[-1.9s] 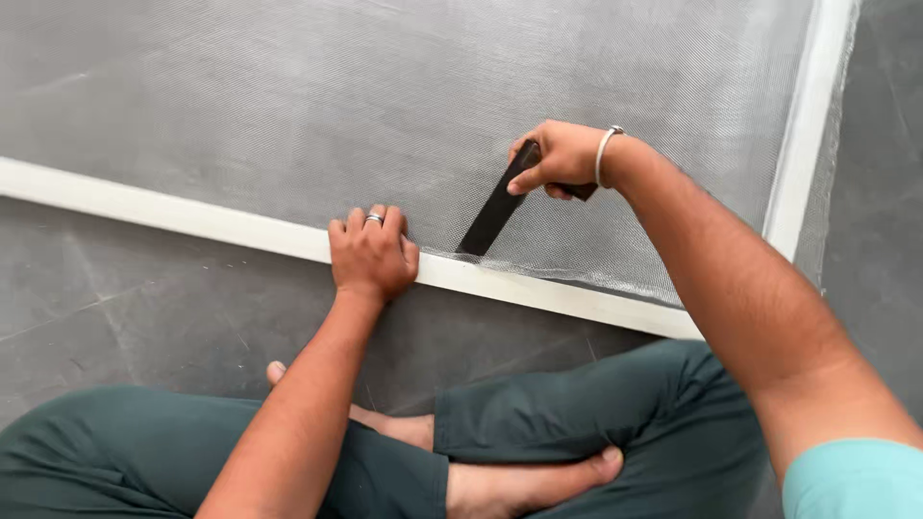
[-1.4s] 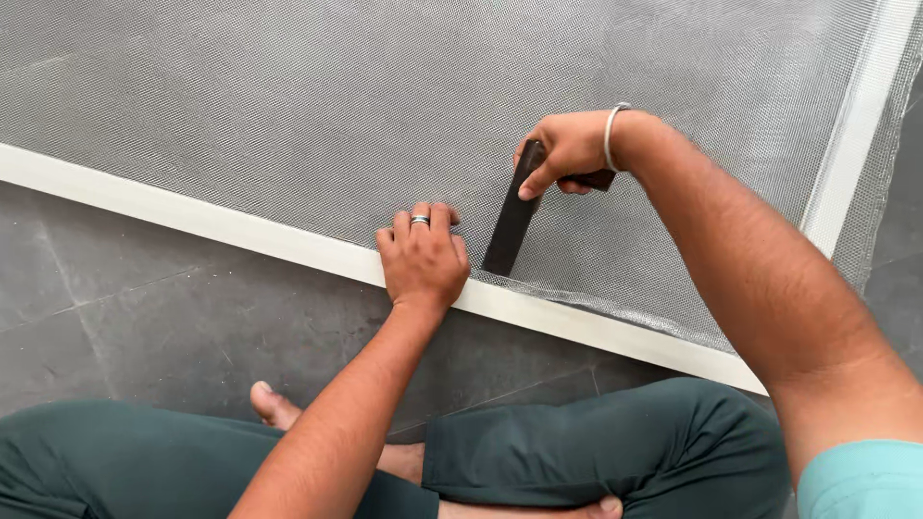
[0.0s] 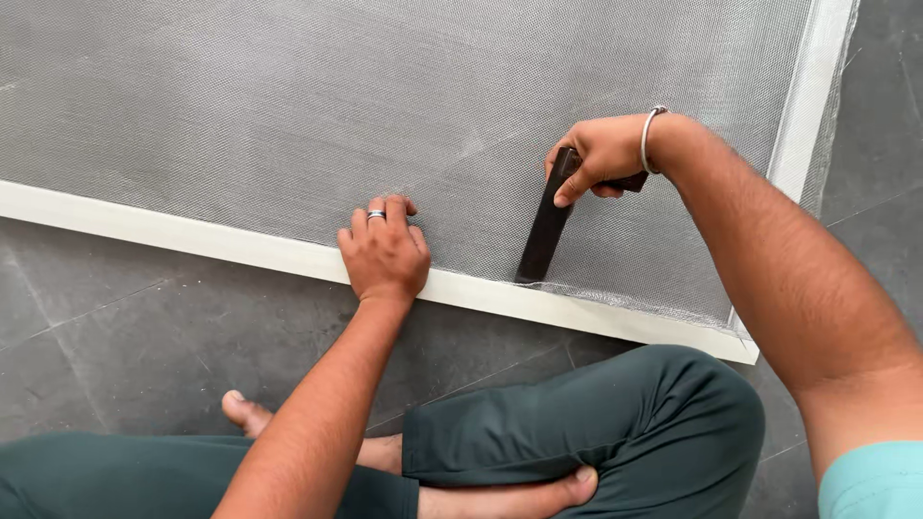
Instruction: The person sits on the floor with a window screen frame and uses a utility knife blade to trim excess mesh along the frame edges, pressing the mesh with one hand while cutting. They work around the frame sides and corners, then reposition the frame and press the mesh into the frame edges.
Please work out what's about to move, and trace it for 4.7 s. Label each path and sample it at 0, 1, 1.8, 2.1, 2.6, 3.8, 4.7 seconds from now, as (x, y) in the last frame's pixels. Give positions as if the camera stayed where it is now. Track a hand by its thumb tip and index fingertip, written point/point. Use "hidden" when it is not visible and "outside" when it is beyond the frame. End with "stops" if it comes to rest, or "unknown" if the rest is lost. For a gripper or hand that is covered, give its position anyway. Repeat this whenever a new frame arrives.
dark L-shaped metal blade tool: (552, 213) (685, 181) (659, 138) (649, 136) (647, 136) (640, 133) (636, 138)
white window screen frame with mesh: (418, 123) outside outside outside outside outside outside
left hand: (408, 226)/(406, 208) (462, 227)/(444, 173) (384, 113)/(349, 63) (267, 133)/(213, 93) (287, 148)/(254, 102) (286, 249)/(247, 183) (334, 230)/(302, 174)
right hand: (561, 209)/(562, 200) (695, 197)/(699, 197) (681, 152)/(692, 155) (671, 148)/(682, 154) (669, 147)/(676, 151) (656, 142)/(667, 151) (654, 143)/(662, 150)

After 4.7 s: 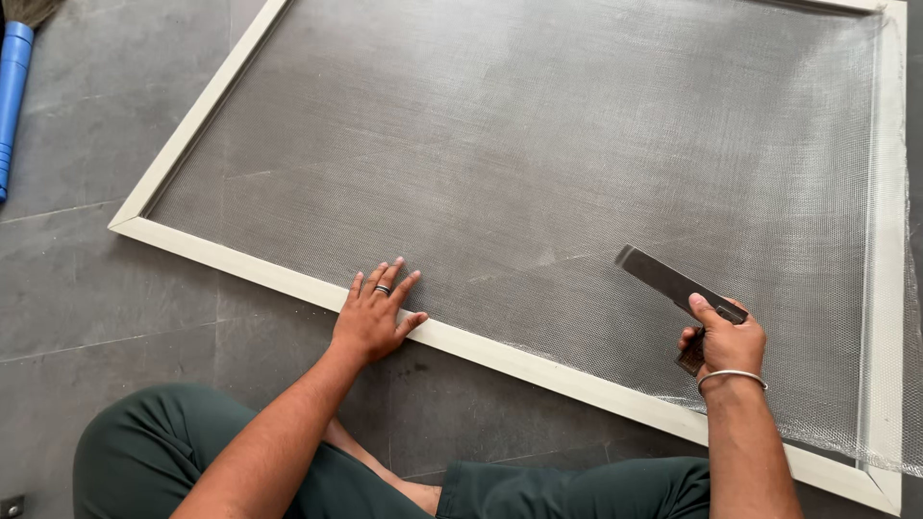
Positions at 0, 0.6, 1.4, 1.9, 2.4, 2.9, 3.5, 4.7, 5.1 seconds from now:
dark L-shaped metal blade tool: (678, 288) (677, 291) (674, 290) (675, 289) (671, 293) (522, 436) stops
white window screen frame with mesh: (526, 166) (518, 166) (506, 197) (512, 206) (508, 211) (489, 212) (483, 204) (479, 215) (479, 212)
left hand: (425, 315)/(414, 270) (450, 270)/(440, 230) (517, 388)/(526, 346) (509, 385)/(523, 349) (506, 378)/(519, 355) (509, 381)/(523, 341) (522, 380)/(541, 349) (522, 371)/(535, 349) (528, 377)/(536, 347)
right hand: (695, 296)/(703, 304) (697, 298)/(705, 306) (691, 297)/(700, 300) (687, 296)/(696, 300) (679, 295)/(688, 299) (529, 415)/(547, 415) (552, 393)/(550, 350) (549, 388)/(553, 349) (547, 384)/(556, 351)

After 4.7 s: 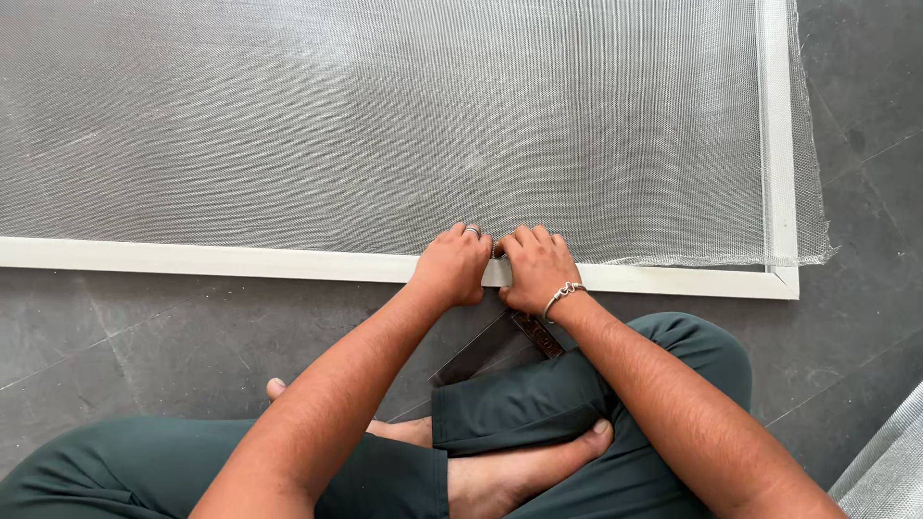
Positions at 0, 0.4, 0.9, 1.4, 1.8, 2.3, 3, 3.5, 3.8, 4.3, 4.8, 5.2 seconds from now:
white window screen frame with mesh: (382, 123) (381, 119) (377, 110) (376, 106) (375, 107) (377, 106) (376, 113) (380, 120) (380, 109) (382, 106) stops
left hand: (471, 278)/(478, 254) (477, 283)/(479, 251) (458, 282)/(463, 251) (455, 283)/(458, 252) (457, 285)/(459, 254) (456, 289)/(449, 248) (448, 281)/(454, 252) (453, 282)/(455, 253) (452, 281)/(457, 249) (452, 278)/(455, 256) (452, 287)/(453, 246) (452, 282)/(445, 250)
right hand: (501, 287)/(496, 248) (499, 283)/(499, 249) (508, 289)/(510, 248) (509, 287)/(510, 253) (508, 290)/(509, 256) (483, 291)/(477, 245) (485, 284)/(473, 249) (484, 278)/(475, 248) (485, 276)/(473, 241) (483, 284)/(472, 254) (483, 281)/(479, 243) (485, 283)/(483, 253)

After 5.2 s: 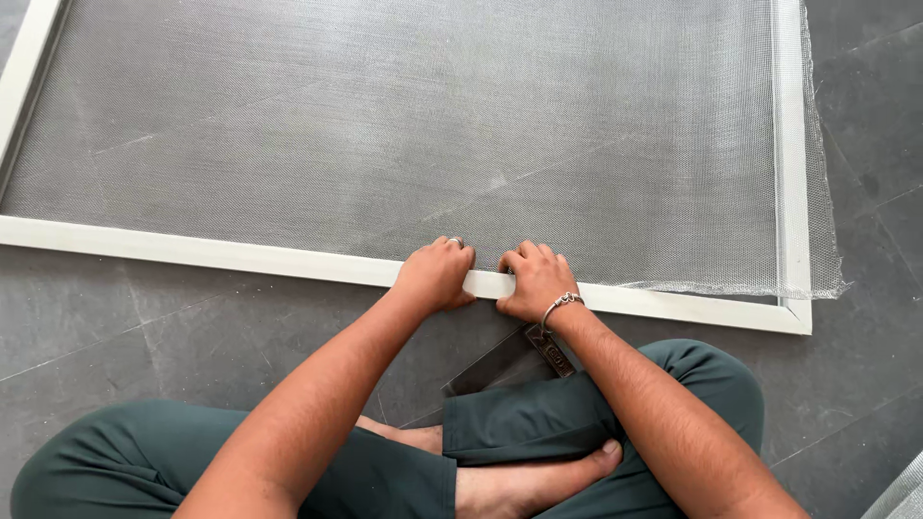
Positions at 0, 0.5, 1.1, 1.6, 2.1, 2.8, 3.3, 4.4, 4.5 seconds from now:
white window screen frame with mesh: (411, 123) (410, 130) (406, 128) (407, 127) (403, 125) (400, 116) (395, 114) (329, 125) (328, 123)
left hand: (468, 298)/(462, 266) (469, 306)/(463, 270) (446, 297)/(441, 270) (428, 302)/(419, 260) (425, 299)/(415, 262) (429, 300)/(419, 255) (431, 302)/(404, 256) (358, 306)/(331, 266) (356, 303)/(336, 254)
right hand: (500, 300)/(500, 271) (502, 307)/(507, 273) (467, 303)/(465, 269) (450, 297)/(447, 266) (450, 296)/(439, 265) (452, 290)/(445, 266) (451, 295)/(450, 266) (509, 303)/(501, 265) (500, 302)/(492, 265)

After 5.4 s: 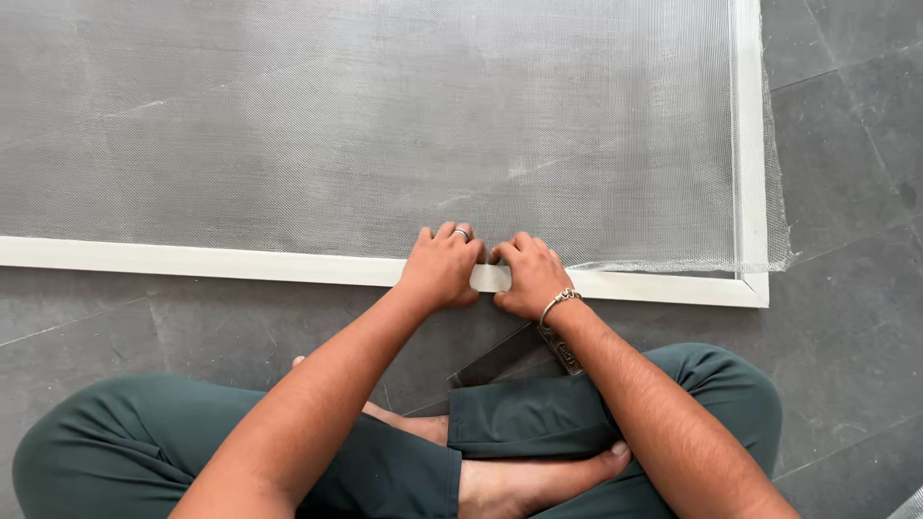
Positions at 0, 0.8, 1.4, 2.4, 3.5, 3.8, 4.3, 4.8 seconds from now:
white window screen frame with mesh: (361, 123) (361, 112) (364, 111) (348, 77) (378, 94) (379, 96) (379, 97) (376, 106)
left hand: (468, 285)/(470, 258) (467, 291)/(468, 261) (468, 295)/(473, 262) (537, 265)/(527, 243) (539, 302)/(534, 263) (535, 303)/(529, 268) (522, 302)/(508, 256) (509, 297)/(497, 255)
right hand: (502, 294)/(494, 261) (505, 291)/(503, 261) (496, 293)/(498, 265) (562, 262)/(555, 255) (564, 263)/(551, 267) (567, 265)/(551, 267) (557, 304)/(559, 267) (544, 310)/(549, 266)

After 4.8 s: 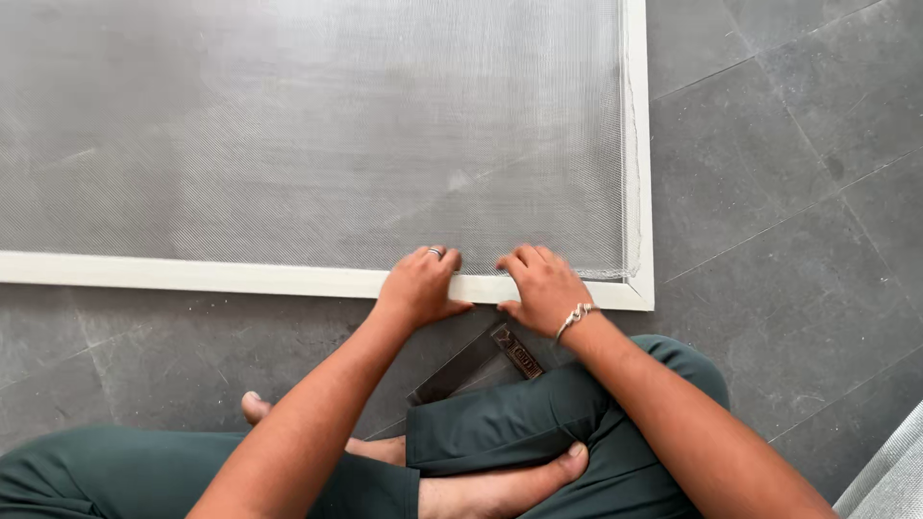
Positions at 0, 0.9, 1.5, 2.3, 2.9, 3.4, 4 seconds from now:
dark L-shaped metal blade tool: (473, 358) (471, 220) (425, 251) (506, 229) (541, 253) (544, 275) (578, 264)
white window screen frame with mesh: (310, 130) (320, 162) (326, 161) (330, 163) (347, 161) (374, 180) (374, 180)
left hand: (468, 306)/(451, 265) (397, 269)/(395, 254) (393, 281)/(391, 259) (386, 279)/(387, 253) (380, 284)/(384, 255) (490, 289)/(490, 251) (487, 290)/(490, 253)
right hand: (499, 315)/(500, 271) (475, 197)/(483, 198) (422, 248)/(426, 229) (492, 225)/(501, 223) (547, 254)/(546, 243) (550, 269)/(544, 250) (582, 256)/(586, 250)

